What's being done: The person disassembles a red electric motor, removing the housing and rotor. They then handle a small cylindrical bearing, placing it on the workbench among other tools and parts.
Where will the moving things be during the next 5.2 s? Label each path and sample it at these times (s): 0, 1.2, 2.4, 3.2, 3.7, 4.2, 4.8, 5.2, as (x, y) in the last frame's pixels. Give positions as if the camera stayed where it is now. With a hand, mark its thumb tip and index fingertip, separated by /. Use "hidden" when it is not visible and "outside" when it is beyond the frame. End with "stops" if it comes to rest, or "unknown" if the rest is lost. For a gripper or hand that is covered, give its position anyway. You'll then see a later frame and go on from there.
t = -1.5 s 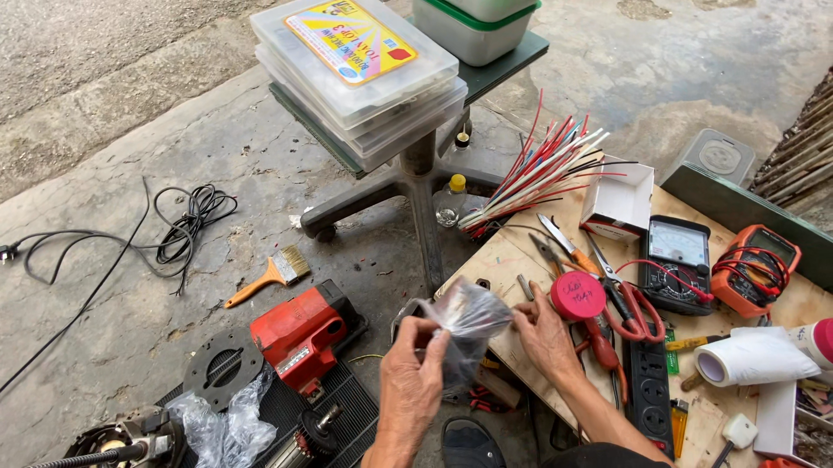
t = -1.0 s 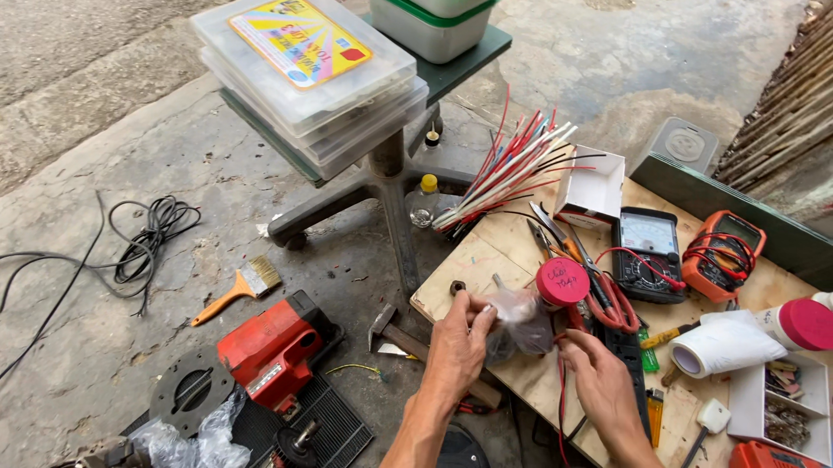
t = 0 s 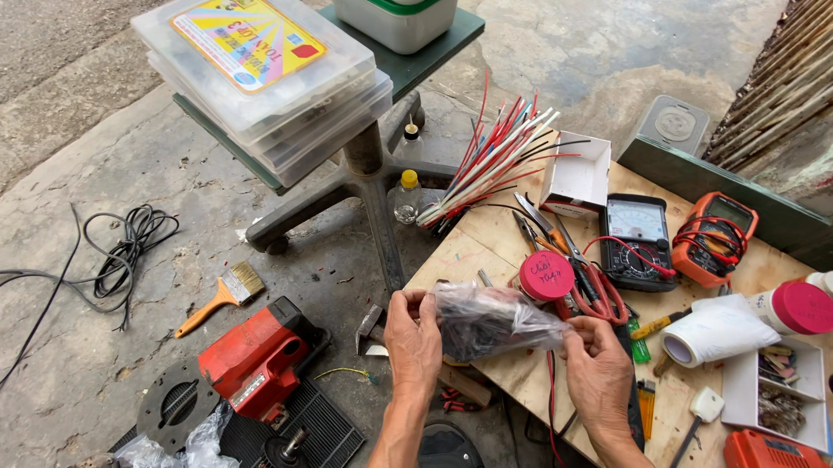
large clear plastic bag: (495, 321) (474, 329) (366, 341) (355, 362) (352, 375) (330, 356) (348, 374) (348, 369)
knotted plastic bag with a dark and red part: (479, 331) (472, 339) (363, 328) (292, 317) (285, 289) (314, 274) (326, 271) (326, 271)
left hand: (428, 296)/(428, 300) (447, 342)/(433, 319) (316, 359)/(311, 311) (307, 370)/(289, 343) (345, 415)/(337, 389) (313, 389)/(310, 369) (298, 399)/(280, 379) (298, 402)/(270, 375)
right hand: (568, 330)/(565, 326) (502, 352)/(495, 296) (389, 308)/(389, 314) (313, 301)/(320, 302) (283, 262)/(295, 259) (338, 275)/(336, 270) (392, 355)/(386, 365) (354, 380)/(341, 360)

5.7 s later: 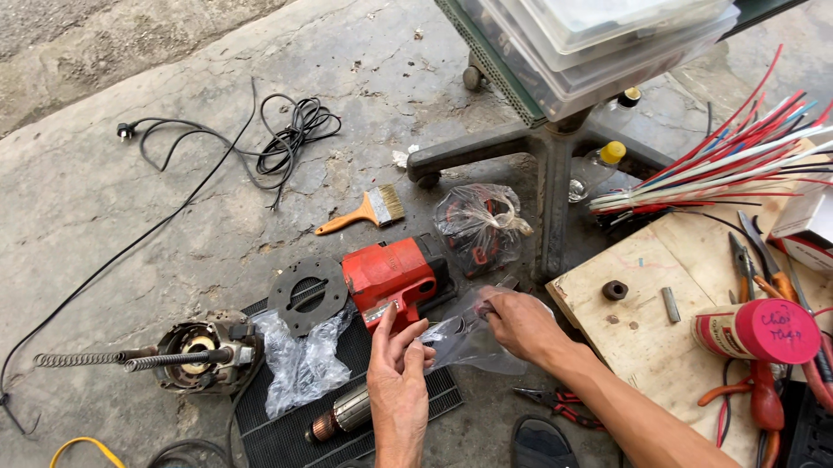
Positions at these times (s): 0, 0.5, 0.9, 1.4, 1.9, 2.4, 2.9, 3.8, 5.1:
large clear plastic bag: (474, 335) (492, 345) (489, 339) (532, 417) (535, 375) (526, 297) (565, 307) stops
steel ball bearing: hidden hidden hidden hidden hidden (645, 346) (648, 381) (669, 399) (660, 413)
small bearing in red and clear wrapper: hidden hidden hidden hidden (617, 416) (684, 405) (700, 436) (683, 366) (683, 366)
left hand: (416, 344)/(392, 306) (426, 350)/(414, 309) (426, 353)/(417, 312) (454, 310)/(460, 279) (441, 302)/(449, 290) (464, 305)/(418, 288) (644, 379)/(634, 356) (656, 389)/(654, 382) (659, 420)/(644, 391)
right hand: (492, 316)/(486, 313) (460, 322)/(476, 337) (448, 336)/(456, 324) (503, 379)/(489, 363) (570, 364)/(580, 386) (661, 348)/(656, 368) (667, 376)/(636, 380) (687, 398)/(667, 378) (678, 420)/(681, 407)

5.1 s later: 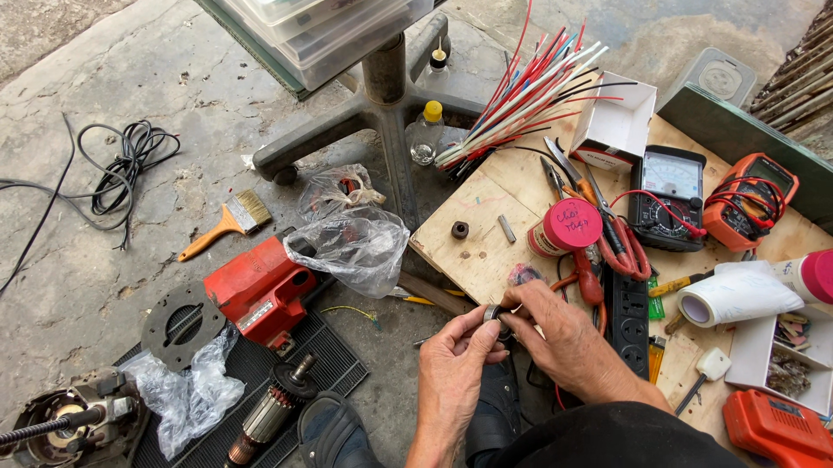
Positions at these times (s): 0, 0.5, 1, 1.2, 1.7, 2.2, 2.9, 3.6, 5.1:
steel ball bearing: (496, 320) (507, 325) (491, 315) (486, 314) (484, 310) (467, 307) (496, 333) (499, 334) (521, 318)
black bearing seal ring: hidden hidden (526, 283) (502, 279) (492, 263) stops
left hand: (495, 325)/(489, 306) (495, 325)/(502, 327) (474, 321)/(483, 320) (469, 319)/(477, 312) (468, 316)/(477, 309) (452, 314)/(458, 308) (498, 331)/(494, 328) (500, 332)/(501, 332) (536, 338)/(519, 299)
right hand: (507, 320)/(505, 309) (517, 326)/(528, 321) (527, 291)/(527, 268) (507, 278)/(504, 274) (495, 261)/(494, 263) (513, 287)/(513, 282) (496, 358)/(490, 305) (498, 360)/(495, 305) (536, 332)/(512, 326)

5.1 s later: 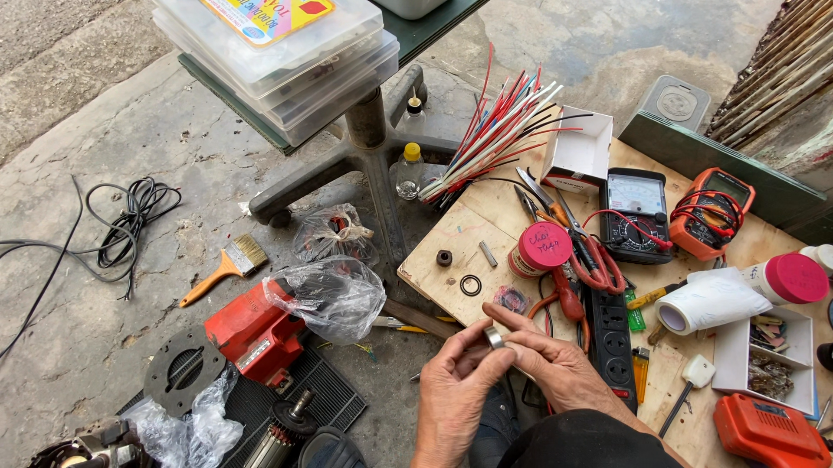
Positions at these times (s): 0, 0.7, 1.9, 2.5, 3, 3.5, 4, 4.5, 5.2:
steel ball bearing: (495, 338) (480, 340) (494, 343) (494, 343) (492, 340) (504, 330) (511, 332) (502, 336) (496, 348)
black bearing seal ring: hidden (480, 340) (491, 343) (491, 344) (489, 342) (455, 320) (469, 308) stops
left hand: (509, 356)/(494, 320) (498, 355)/(474, 322) (495, 351)/(496, 349) (494, 355)/(498, 352) (488, 349)/(492, 348) (441, 327)/(451, 327) (460, 305)/(465, 318) (492, 338)/(494, 324) (497, 346)/(492, 342)
right hand: (509, 350)/(487, 346) (502, 338)/(489, 332) (503, 339)/(494, 343) (502, 345)/(494, 345) (494, 346)/(495, 350) (518, 322)/(515, 323) (529, 323)/(514, 326) (518, 323)/(502, 328) (503, 331)/(496, 335)

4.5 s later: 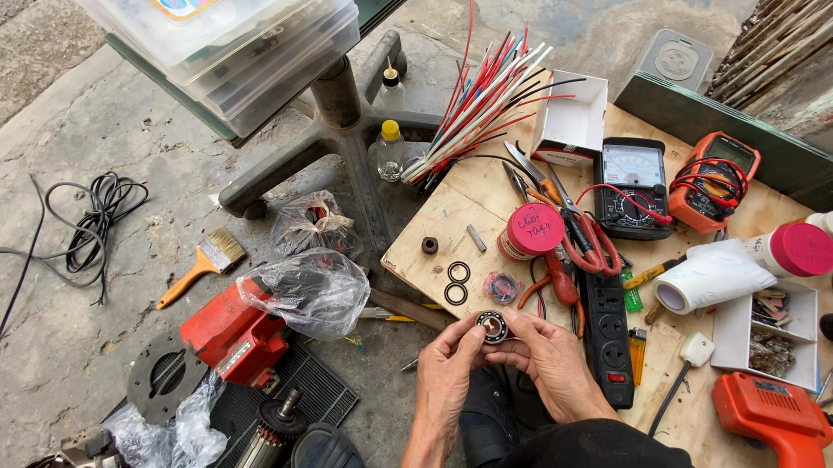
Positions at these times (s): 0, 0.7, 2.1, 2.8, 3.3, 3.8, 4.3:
steel ball bearing: (491, 326) (485, 340) (459, 319) (451, 321) (390, 371) (346, 371) (394, 405)
left hand: (481, 330)/(483, 313) (485, 339)/(480, 334) (463, 316)/(461, 313) (457, 317)/(453, 312) (387, 362)/(386, 362) outside/(202, 458) (219, 467)/(224, 457)
right hand: (507, 312)/(491, 317) (492, 322)/(484, 326) (481, 313)/(464, 267) (493, 318)/(481, 294) (396, 383)/(371, 353) (348, 390)/(341, 350) (401, 393)/(387, 359)

